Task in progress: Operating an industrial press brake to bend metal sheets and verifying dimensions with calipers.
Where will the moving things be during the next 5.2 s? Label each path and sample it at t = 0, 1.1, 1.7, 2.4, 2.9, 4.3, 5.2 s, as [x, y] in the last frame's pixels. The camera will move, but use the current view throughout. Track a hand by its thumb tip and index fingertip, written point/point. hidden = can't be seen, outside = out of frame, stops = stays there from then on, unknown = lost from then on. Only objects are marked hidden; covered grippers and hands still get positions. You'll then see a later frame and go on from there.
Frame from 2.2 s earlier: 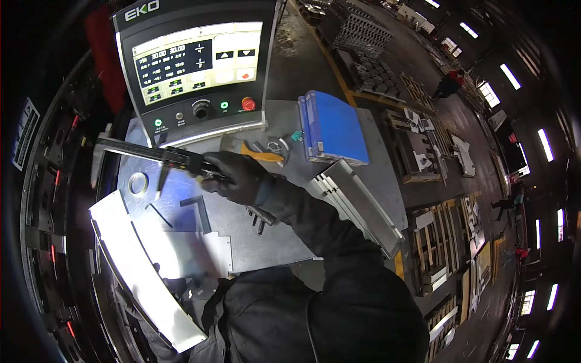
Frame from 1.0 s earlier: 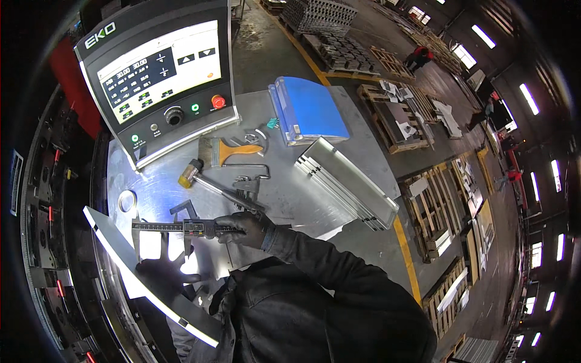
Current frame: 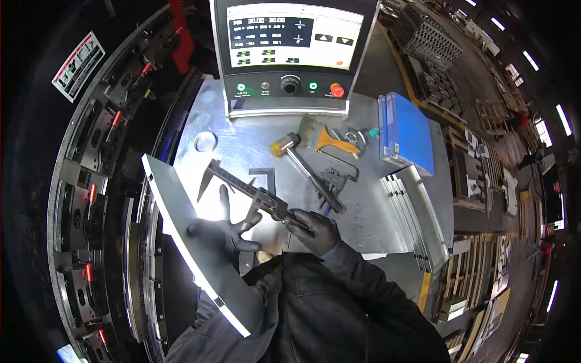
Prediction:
digital caliper: [261, 197] hidden [272, 172] stops
bent metal panel with flanges: [195, 250] [250, 187] [420, 202] [430, 198] [408, 259] [431, 196] [425, 211]
left hand: [201, 206]/[230, 181] [280, 213]/[282, 199] [343, 233]/[351, 219] [374, 242]/[379, 221] [370, 255]/[386, 250] [332, 231]/[337, 221] [252, 264]/[255, 264]
right hand: [291, 225]/[293, 210] [284, 241]/[299, 193] [417, 241]/[435, 207] [419, 238]/[438, 211] [426, 256]/[429, 227] [426, 223]/[437, 193] [285, 241]/[282, 203]

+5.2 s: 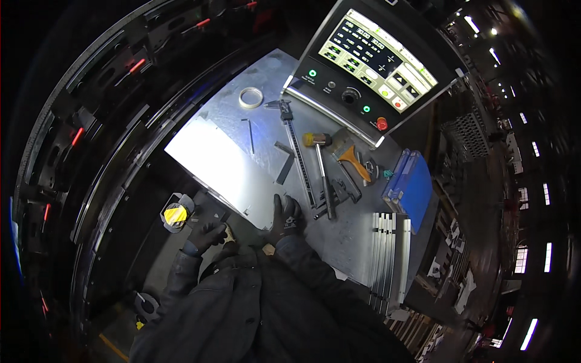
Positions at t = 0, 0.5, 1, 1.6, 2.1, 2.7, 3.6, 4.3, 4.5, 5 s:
flat metal sheet with cutouts: [222, 177] [227, 173] [219, 177] [147, 230] [136, 237] [132, 241] [137, 236] [129, 242] [129, 243] [115, 249]
left hand: [222, 226]/[224, 228] [241, 201]/[245, 201] [228, 197]/[234, 195] [122, 217]/[132, 213] [118, 212]/[127, 210] [116, 216]/[126, 214] [112, 210]/[122, 209] [110, 213]/[120, 214] [107, 215]/[119, 216] [83, 218]/[99, 207]
right hand: [259, 224]/[278, 190] [265, 224]/[286, 192] [292, 213]/[287, 198] [225, 248]/[214, 237] [197, 249]/[199, 250] [189, 260]/[194, 258] [206, 249]/[212, 251] [198, 257]/[207, 255] [200, 259]/[206, 257] [183, 265]/[176, 267]

